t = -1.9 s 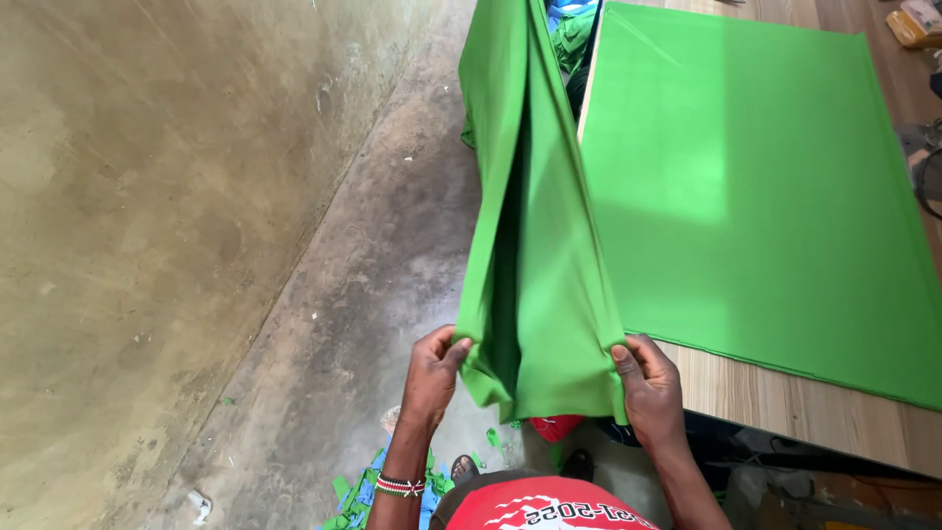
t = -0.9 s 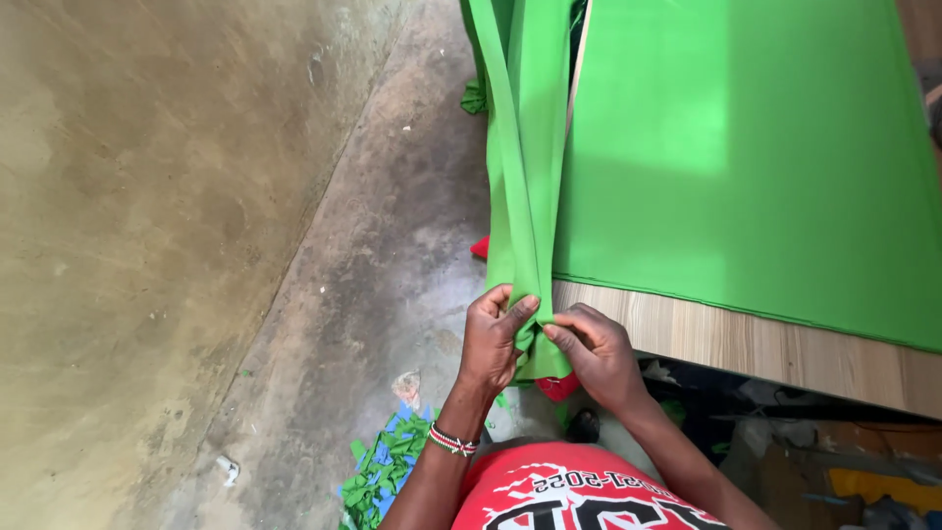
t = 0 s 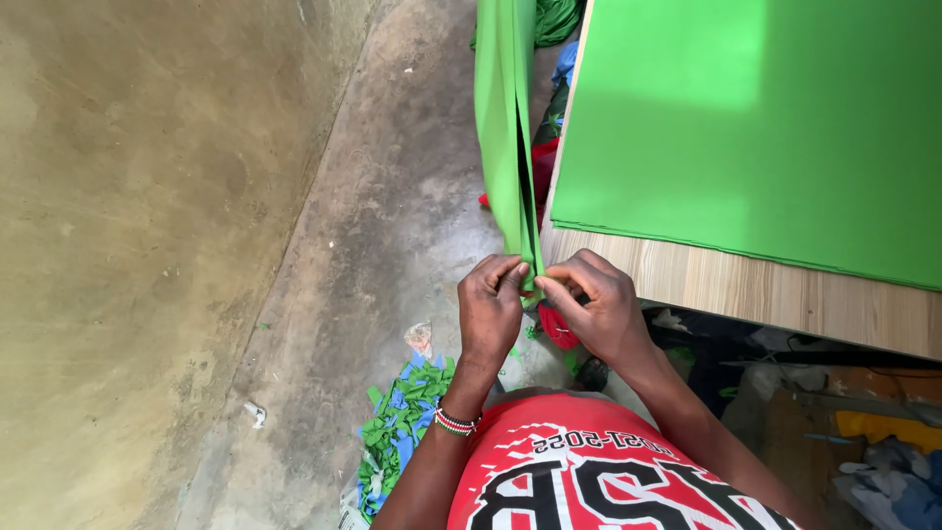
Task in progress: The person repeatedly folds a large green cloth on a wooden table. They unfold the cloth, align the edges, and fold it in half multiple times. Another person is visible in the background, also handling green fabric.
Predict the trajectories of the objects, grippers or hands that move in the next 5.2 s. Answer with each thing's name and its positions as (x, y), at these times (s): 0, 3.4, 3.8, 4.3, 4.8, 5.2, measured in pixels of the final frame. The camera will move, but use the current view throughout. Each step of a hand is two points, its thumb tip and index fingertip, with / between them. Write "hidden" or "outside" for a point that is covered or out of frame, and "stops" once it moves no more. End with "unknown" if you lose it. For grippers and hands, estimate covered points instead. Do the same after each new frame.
large green cloth: (508, 132) (617, 71) (693, 86) (699, 103) (695, 133) (695, 137)
left hand: (521, 261)/(533, 264) (422, 201)/(420, 199) (506, 205)/(504, 206) (537, 202)/(535, 203) (537, 206)/(531, 212) (548, 208)/(546, 213)
right hand: (541, 281)/(542, 276) outside outside outside outside outside

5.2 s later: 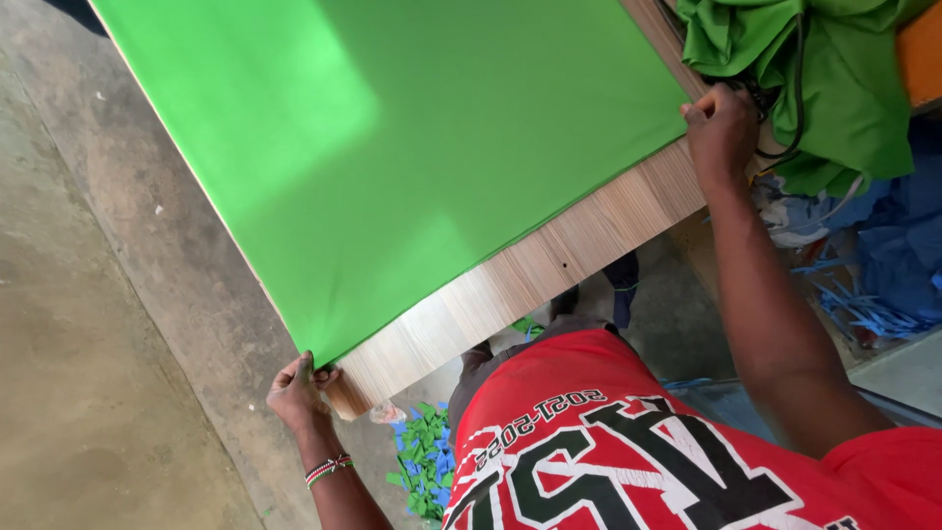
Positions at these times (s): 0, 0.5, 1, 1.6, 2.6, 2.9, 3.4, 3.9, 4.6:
large green cloth: (390, 132) (430, 149) (453, 137) (403, 91) (368, 26) stops
left hand: (308, 354)/(309, 362) (314, 355)/(312, 358) (312, 355)/(311, 359) (330, 270)/(278, 272) (343, 269)/(296, 263) (342, 264)/(296, 256) (358, 273)/(317, 278) (363, 280)/(322, 285) (365, 273)/(325, 279)
right hand: (686, 109)/(699, 114) (688, 107)/(703, 108) (693, 108)/(700, 108) (694, 114)/(703, 109) (704, 108)/(707, 108) (717, 106)/(720, 93) (486, 3)/outside outside outside

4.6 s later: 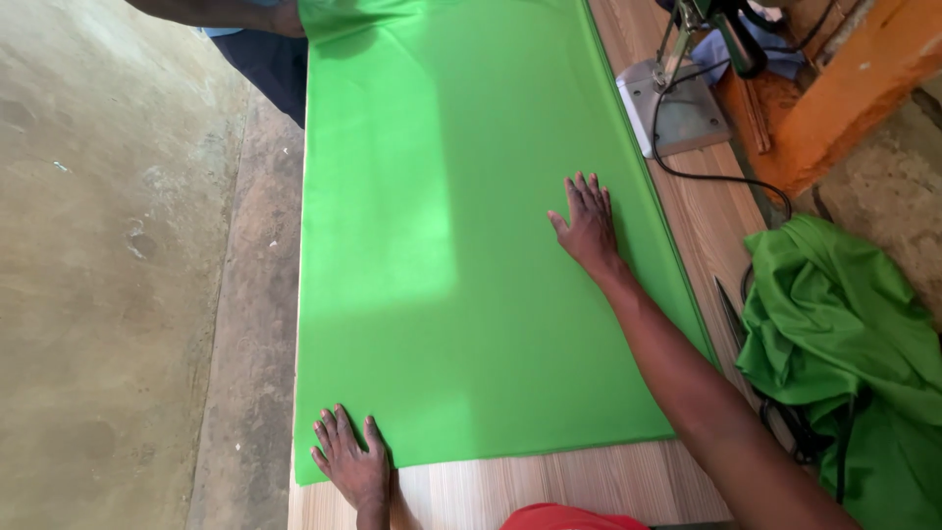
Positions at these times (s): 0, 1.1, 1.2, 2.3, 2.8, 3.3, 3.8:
left hand: (367, 421)/(334, 408) (367, 420)/(334, 406) (367, 420)/(334, 407) (353, 444)/(325, 428) (350, 449)/(321, 433) (330, 450)/(300, 447) (329, 452)/(299, 448)
right hand: (551, 214)/(569, 180) (646, 434)/(664, 413) (647, 433)/(664, 412) (667, 465)/(684, 449) (662, 471)/(677, 458) (661, 469)/(678, 455) (669, 463)/(682, 446)

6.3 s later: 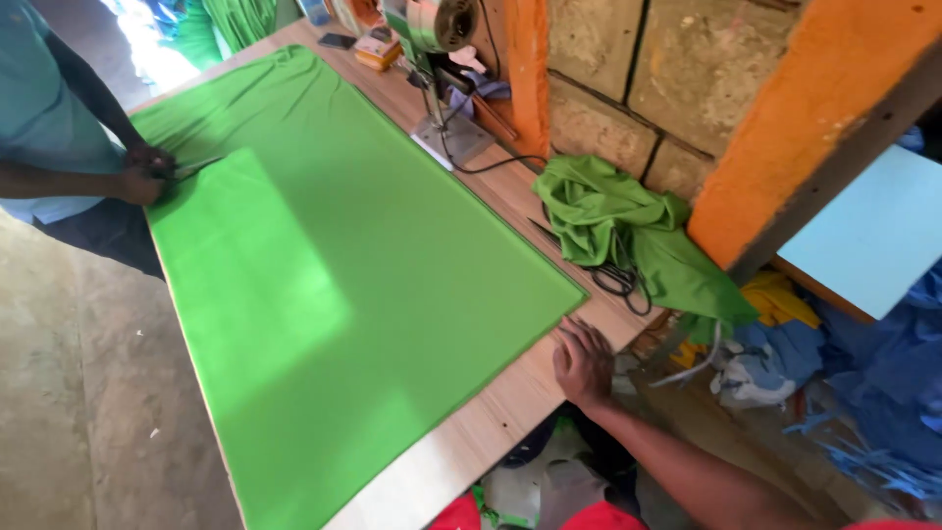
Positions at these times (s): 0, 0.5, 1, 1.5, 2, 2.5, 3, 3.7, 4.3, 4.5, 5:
right hand: (559, 344)/(556, 330) (560, 344)/(561, 327) (557, 343)/(558, 323) (557, 344)/(550, 333) (558, 346)/(546, 334) (556, 348)/(545, 338) stops

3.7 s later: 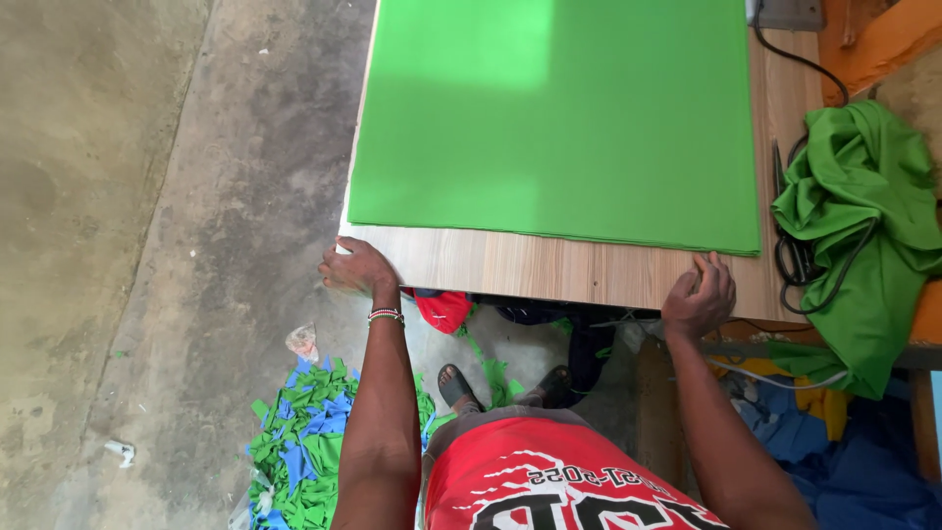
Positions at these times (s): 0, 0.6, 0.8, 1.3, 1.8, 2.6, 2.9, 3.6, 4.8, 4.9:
large green cloth: hidden hidden hidden hidden hidden outside outside outside (310, 121) (305, 136)
left hand: (337, 242)/(338, 249) (337, 241)/(338, 248) (337, 240)/(338, 248) (339, 240)/(338, 246) (339, 240)/(337, 249) (339, 237)/(334, 246) (347, 240)/(339, 248) (330, 257)/(337, 247) (275, 246)/(273, 228) (269, 275)/(278, 267)
right hand: (698, 273)/(696, 257) (697, 272)/(696, 257) (696, 271)/(695, 256) (695, 269)/(695, 253) (693, 275)/(693, 255) (705, 270)/(698, 255) (705, 275)/(701, 255) (495, 286)/(487, 272) (349, 196)/(333, 198) (343, 215)/(335, 211)

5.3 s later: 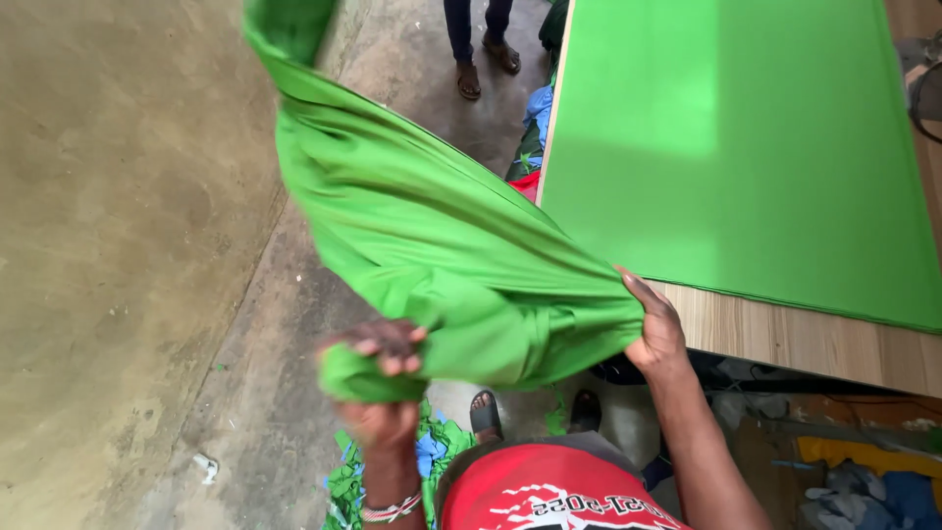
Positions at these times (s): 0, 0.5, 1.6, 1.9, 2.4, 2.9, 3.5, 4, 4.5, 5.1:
large green cloth: (419, 221) (465, 266) (557, 177) (554, 170) (531, 187) (545, 193) (542, 151) (533, 173) (532, 174) (557, 115)
left hand: (357, 362)/(373, 351) (95, 430)/(126, 416) (547, 290)/(536, 272) (529, 265)/(534, 235) (471, 308)/(471, 293) (446, 311)/(441, 317) (575, 308)/(566, 318) (554, 306)/(566, 304) (558, 304)/(568, 299) (554, 281)/(556, 281)
right hand: (623, 280)/(610, 266) (665, 370)/(653, 346) (608, 426)/(610, 436) (606, 396)/(612, 415) (673, 292)/(682, 283) (711, 343)/(703, 335) (602, 347)/(607, 340) (588, 330)/(581, 322) (580, 319)/(573, 311) (555, 311)/(555, 315)

